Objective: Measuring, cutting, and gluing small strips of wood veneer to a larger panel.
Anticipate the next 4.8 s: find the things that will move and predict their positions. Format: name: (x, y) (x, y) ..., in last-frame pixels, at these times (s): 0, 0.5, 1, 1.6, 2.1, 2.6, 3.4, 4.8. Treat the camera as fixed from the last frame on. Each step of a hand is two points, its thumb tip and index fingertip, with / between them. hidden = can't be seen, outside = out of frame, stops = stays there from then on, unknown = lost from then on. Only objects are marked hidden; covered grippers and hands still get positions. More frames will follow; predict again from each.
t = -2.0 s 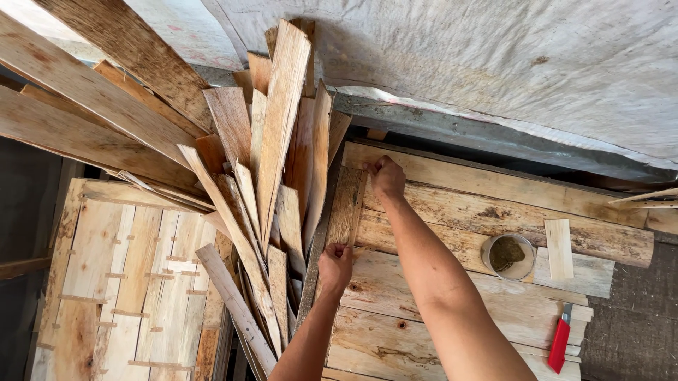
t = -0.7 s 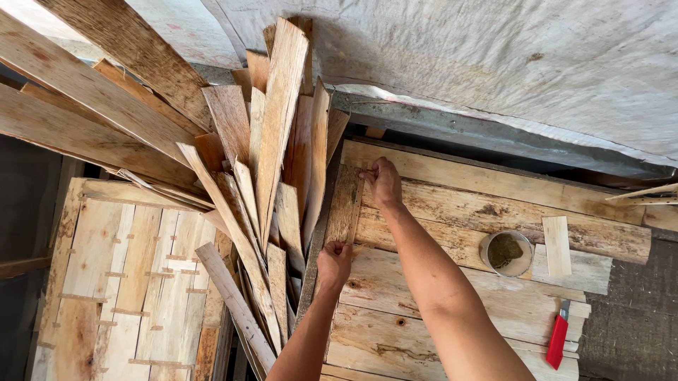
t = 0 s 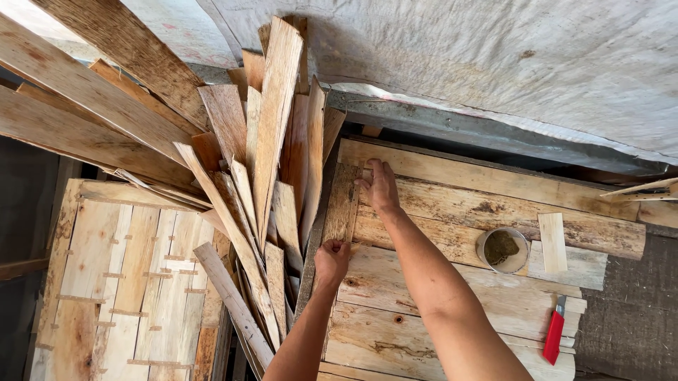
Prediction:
strip of brown paper tape: (351, 207) (351, 208) (352, 207) (352, 206) (351, 206) (355, 193) (359, 177) (361, 170)
left hand: (347, 243)/(344, 247) (348, 244)/(345, 249) (348, 243)/(344, 247) (346, 241)/(344, 245) (346, 240)/(343, 244) (351, 219)/(346, 210) (363, 210)/(358, 184) (361, 197)/(359, 183)
right hand: (371, 166)/(366, 162) (364, 179)/(363, 158) (355, 193)/(365, 156) (351, 204)/(362, 161) (349, 214)/(361, 168) (350, 214)/(363, 162) (360, 167)/(371, 163) (356, 159)/(382, 159)

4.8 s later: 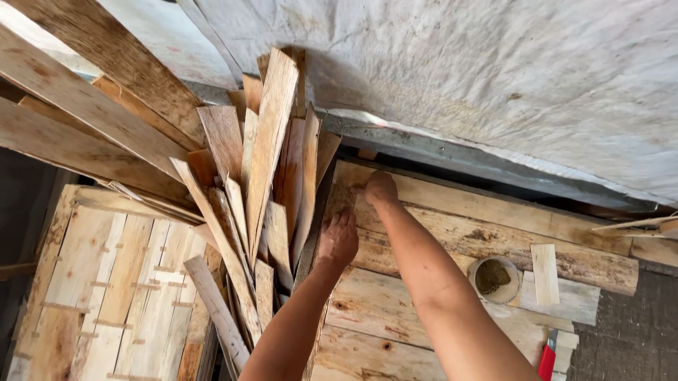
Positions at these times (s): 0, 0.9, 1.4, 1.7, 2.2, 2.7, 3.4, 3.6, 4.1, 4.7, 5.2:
strip of brown paper tape: (353, 202) (353, 201) (353, 207) (351, 213) (343, 238) (339, 244) (340, 251) stops
left hand: (351, 231)/(350, 216) (349, 236)/(348, 217) (344, 240)/(349, 219) (336, 239)/(344, 221) (332, 267)/(329, 257) (332, 269)/(328, 259) (336, 273)/(330, 274) (337, 270)/(331, 272) (335, 269)/(329, 269) (339, 270)/(334, 271) (342, 271)/(337, 272)
right hand: (349, 191)/(375, 191) (352, 182)/(372, 198) (349, 191)/(368, 199) (367, 180)/(362, 191) (340, 235)/(356, 203) (341, 234)/(354, 235) (348, 233)/(352, 241) (354, 230)/(351, 239) (341, 243)/(352, 240) stops

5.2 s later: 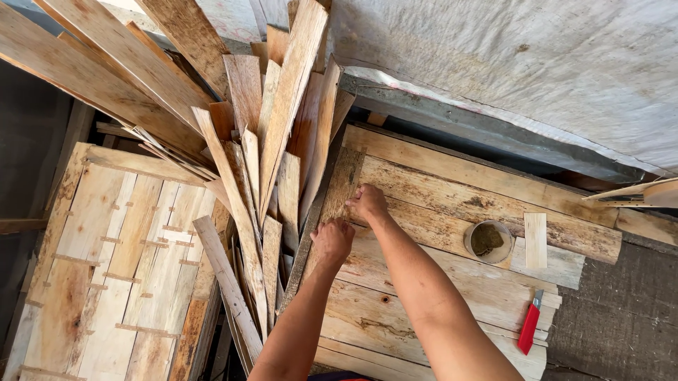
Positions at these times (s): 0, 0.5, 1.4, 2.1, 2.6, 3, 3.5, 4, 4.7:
strip of brown paper tape: (349, 213) (349, 210) (353, 207) (356, 220) (338, 227) (322, 256) (326, 263) (316, 258) (334, 275)
left hand: (350, 227)/(344, 229) (345, 219)/(345, 228) (362, 226)/(358, 227) (353, 244)/(350, 242) (333, 238)/(330, 241) (316, 254)/(316, 260) (323, 264)/(322, 267) (312, 257)/(315, 260) (327, 275)/(328, 280)
right hand: (346, 201)/(359, 199) (351, 196)/(362, 198) (347, 194)/(363, 197) (350, 197)/(362, 197) (355, 193)/(362, 197) (354, 253)/(357, 233) (345, 272)/(357, 243) (344, 271)/(356, 242) (360, 274)/(338, 257)

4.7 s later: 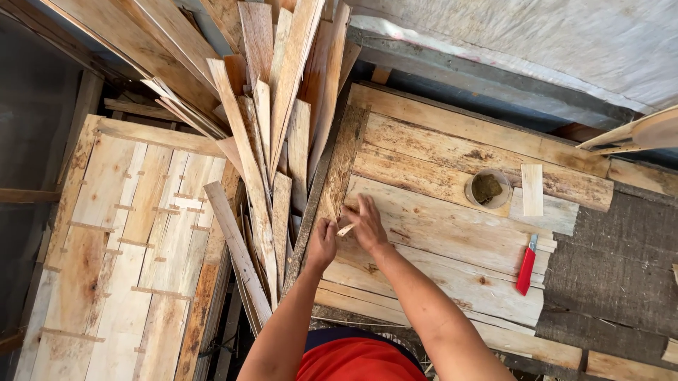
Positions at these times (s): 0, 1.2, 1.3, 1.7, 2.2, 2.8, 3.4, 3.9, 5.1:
strip of brown paper tape: (338, 222) (340, 231) (340, 230) (340, 228) (337, 223) (339, 224) (369, 237) (391, 273) (421, 290)
left hand: (332, 222)/(333, 228) (333, 228)/(334, 233) (333, 227)/(334, 232) (334, 225)/(334, 229) (332, 223)/(332, 228) (333, 222)/(334, 226) (367, 245)/(366, 248) (391, 282)/(388, 286) (417, 292)/(413, 293)
right hand: (362, 224)/(341, 208) (350, 224)/(346, 210) (350, 224)/(348, 215) (345, 212)/(343, 208) (348, 199)/(349, 198) (365, 200)/(370, 201) (390, 283)/(393, 282) (405, 329)/(404, 325) (424, 298)/(419, 291)

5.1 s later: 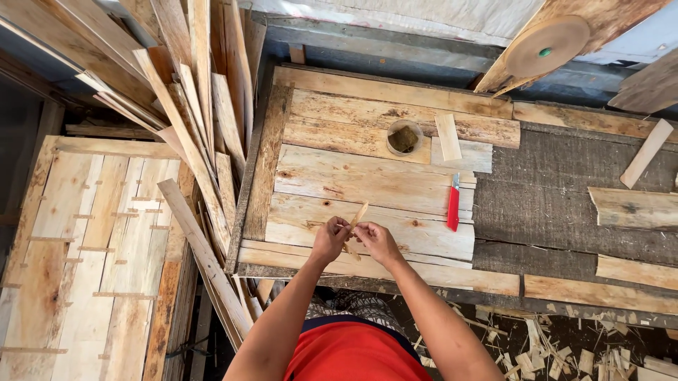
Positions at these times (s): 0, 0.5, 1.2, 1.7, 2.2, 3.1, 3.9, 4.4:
strip of brown paper tape: (354, 224) (380, 220) (379, 210) (389, 184) (409, 148) (410, 135) (408, 137) (404, 141)
left hand: (350, 226)/(348, 228) (374, 230)/(372, 234) (373, 211)/(371, 215) (384, 183)/(381, 188) (396, 154)/(397, 153) (395, 138)/(392, 137) (390, 142)/(391, 136) (401, 145)/(393, 137)
right hand: (357, 230)/(354, 227) (381, 217)/(381, 220) (384, 200)/(383, 200) (394, 174)/(392, 178) (416, 140)/(414, 144) (405, 138)/(425, 136) (399, 142)/(419, 140) (401, 145)/(417, 143)

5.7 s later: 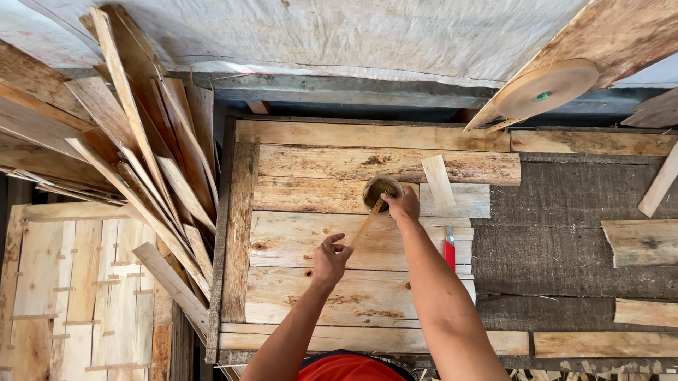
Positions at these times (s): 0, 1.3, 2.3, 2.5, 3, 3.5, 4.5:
strip of brown paper tape: (367, 223) (367, 233) (295, 249) (276, 245) (252, 235) stops
left hand: (351, 248)/(343, 237) (344, 261)/(345, 253) (279, 283)/(280, 284) (265, 281)/(266, 286) (247, 270)/(252, 275) stops
right hand: (381, 195)/(397, 193) (388, 196)/(395, 197) (309, 211)/(315, 209) (284, 207)/(289, 205) (255, 197)/(261, 196) (251, 196)/(256, 196) (250, 199)/(254, 199)

